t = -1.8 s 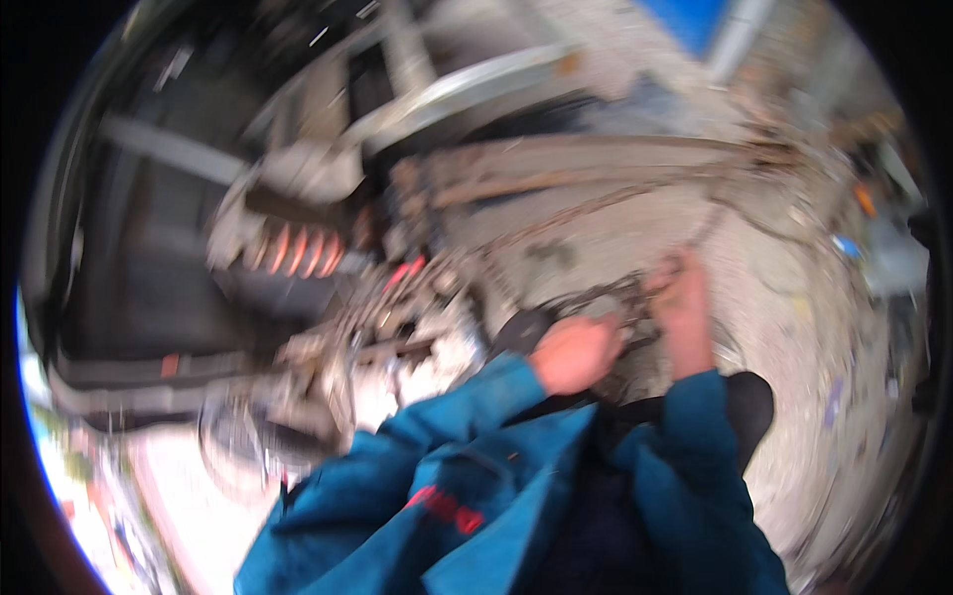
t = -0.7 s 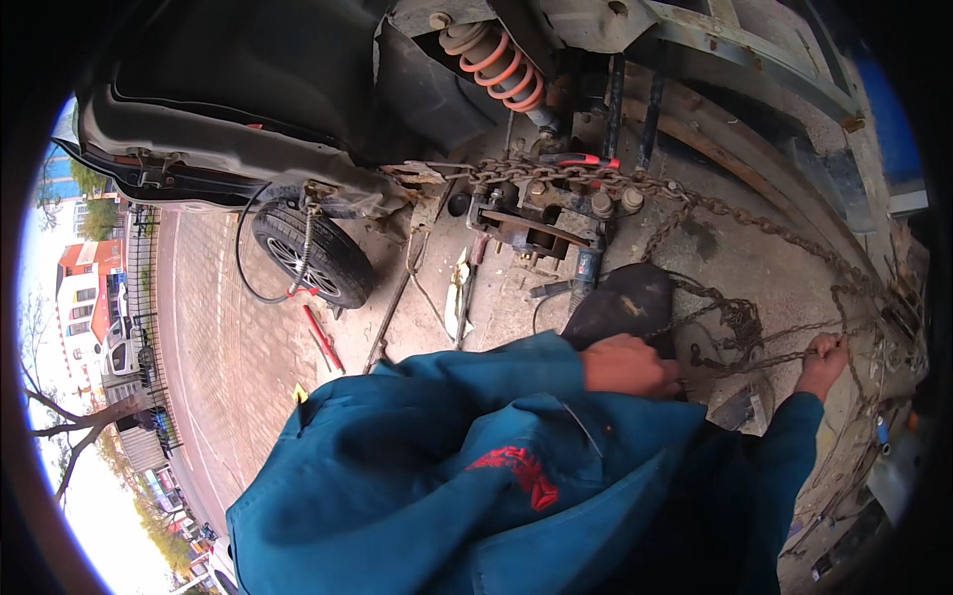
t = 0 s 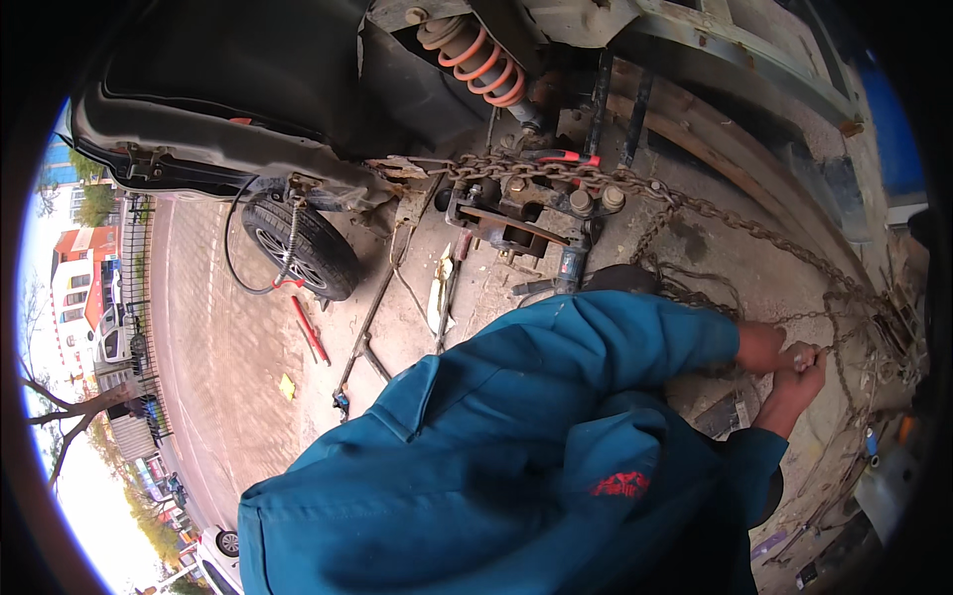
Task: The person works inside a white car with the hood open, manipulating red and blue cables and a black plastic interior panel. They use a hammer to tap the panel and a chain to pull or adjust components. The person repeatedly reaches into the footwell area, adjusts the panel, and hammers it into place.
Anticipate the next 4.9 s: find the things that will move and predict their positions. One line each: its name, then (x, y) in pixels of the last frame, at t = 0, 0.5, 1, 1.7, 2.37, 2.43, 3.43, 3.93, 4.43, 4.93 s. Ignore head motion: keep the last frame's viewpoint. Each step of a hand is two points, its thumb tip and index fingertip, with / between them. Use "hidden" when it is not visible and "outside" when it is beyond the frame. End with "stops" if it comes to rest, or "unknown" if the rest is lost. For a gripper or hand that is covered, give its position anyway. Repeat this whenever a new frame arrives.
thin rusty hoist chain: (797, 320) (797, 370) (715, 392) (782, 339) (795, 349) (792, 349) (790, 375) (755, 399) (792, 320) (816, 359)
left hand: (785, 359)/(766, 351) (750, 391)/(745, 386) (653, 412)/(646, 399) (796, 334)/(783, 345) (793, 353)/(781, 343) (786, 353)/(774, 344) (723, 401)/(726, 390) (662, 420)/(667, 405) (814, 385)/(798, 362) (785, 384)/(780, 381)
right hand: (823, 343)/(813, 349) (848, 343)/(840, 349) (802, 362)/(790, 373) (747, 336)/(740, 335) (840, 334)/(833, 330) (836, 333)/(829, 332) (860, 338)/(855, 345) (848, 363)/(840, 372) (836, 351)/(830, 363) (856, 340)/(850, 350)

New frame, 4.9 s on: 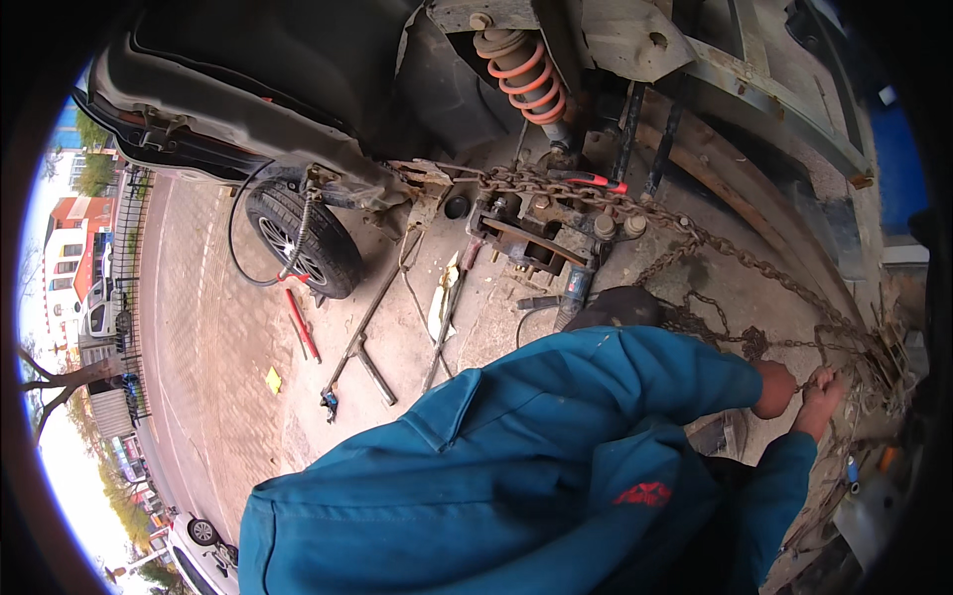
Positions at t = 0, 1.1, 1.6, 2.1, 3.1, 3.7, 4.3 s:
thin rusty hoist chain: (801, 384) (752, 395) (734, 408) (700, 398) (782, 396) (728, 417) (717, 404)
left hand: (771, 405)/(766, 403) (677, 423)/(679, 410) (654, 436)/(653, 418) (587, 391)/(588, 373) (743, 412)/(736, 410) (688, 431)/(687, 422) (672, 414)/(675, 399)
right hand: (840, 368)/(834, 377) (836, 360)/(829, 363) (821, 378)/(816, 387) (804, 391)/(795, 399) (826, 372)/(821, 375) (791, 396)/(782, 402) (785, 390)/(776, 394)

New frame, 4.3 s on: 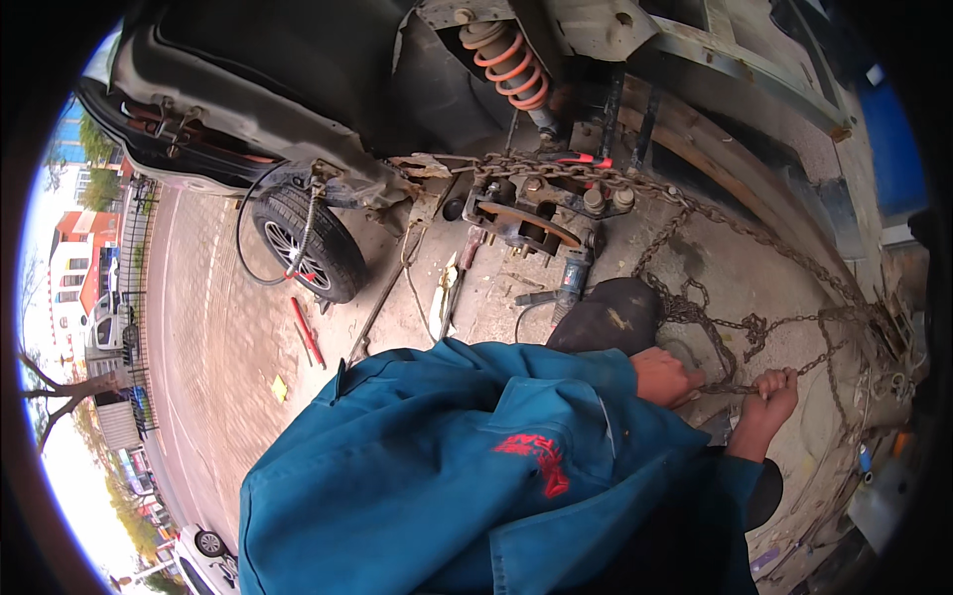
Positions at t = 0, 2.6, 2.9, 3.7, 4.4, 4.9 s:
thin rusty hoist chain: (727, 388) (702, 360) (702, 360) hidden hidden hidden
left hand: (681, 396)/(683, 381) (385, 594)/(392, 592) (324, 551)/(335, 549) (199, 408)/(206, 406) (223, 159)/(231, 154) (281, 73)/(286, 69)
right hand: (794, 369)/(786, 373) (682, 517)/(683, 511) (605, 501)/(605, 504) unknown

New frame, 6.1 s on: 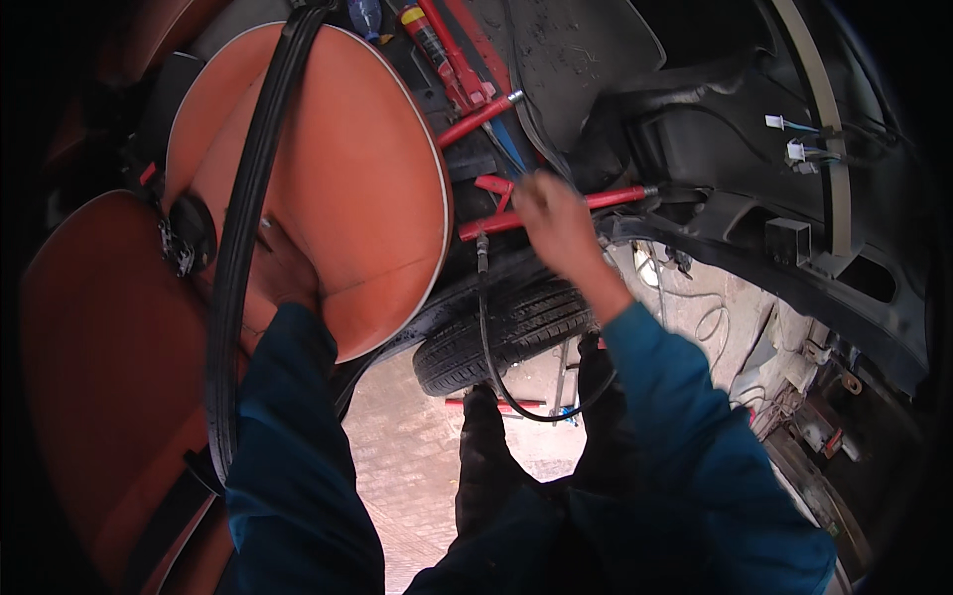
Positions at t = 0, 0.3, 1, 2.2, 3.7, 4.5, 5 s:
red hydraulic hand pump with lever: (447, 52) (460, 75) (433, 26) (429, 25) (420, 18) (422, 42) (427, 47)
left hand: (263, 212)/(237, 209) (268, 217)/(240, 211) (269, 209)/(233, 200) (275, 200)/(240, 184) (273, 208)/(234, 202) (274, 203)/(241, 206) (274, 200)/(236, 197)
right hand: (519, 196)/(524, 186) (417, 16)/(433, 21) (417, 12)/(433, 27) (412, 13)/(426, 34) (405, 11)/(423, 32) (388, 21)/(412, 40) (392, 15)/(413, 41)

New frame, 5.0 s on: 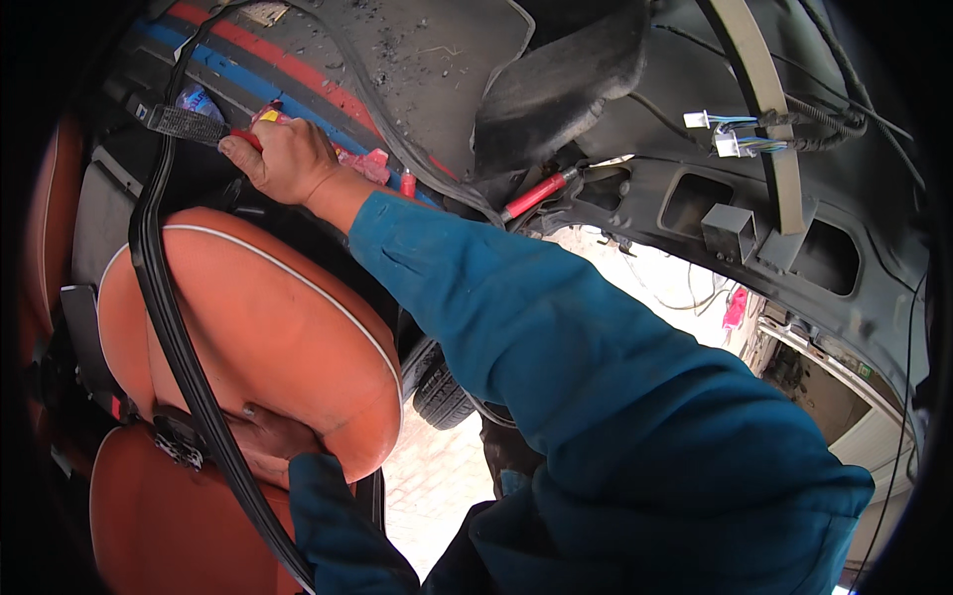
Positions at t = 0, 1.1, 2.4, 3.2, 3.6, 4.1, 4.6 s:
red hydraulic hand pump with lever: (276, 146) (273, 141) (270, 131) (318, 159) stops
short red extension tube: (408, 186) (408, 186) (408, 186) (408, 186) (410, 212) (402, 263) (402, 263)
right hand: (221, 147)/(259, 149) (228, 147)/(261, 148) (242, 131)/(266, 125) (437, 279)/(433, 273) (399, 225)/(398, 224) (347, 188)/(346, 205) (343, 197)/(354, 217)

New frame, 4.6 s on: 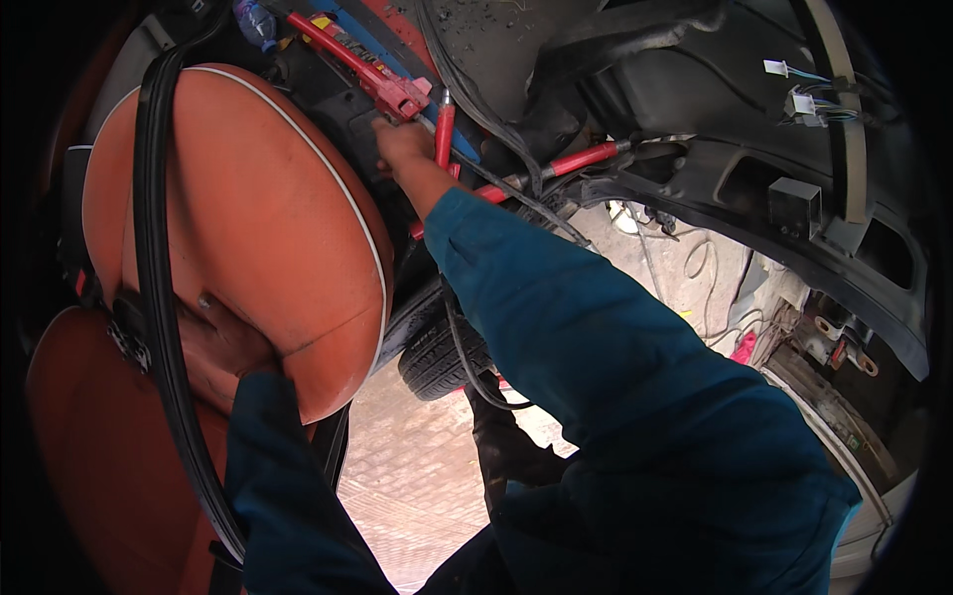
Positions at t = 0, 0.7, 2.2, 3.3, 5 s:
black hydraulic hose: (578, 238) (578, 238) (578, 238) (496, 313) (488, 331)
black rubber door seal strip: (462, 89) (462, 89) (462, 89) (462, 89) (426, 129)
right hand: (377, 122)/(383, 146) (379, 120)/(383, 142) (447, 246)/(445, 240) (459, 299)/(483, 286) (425, 130)/(433, 116)

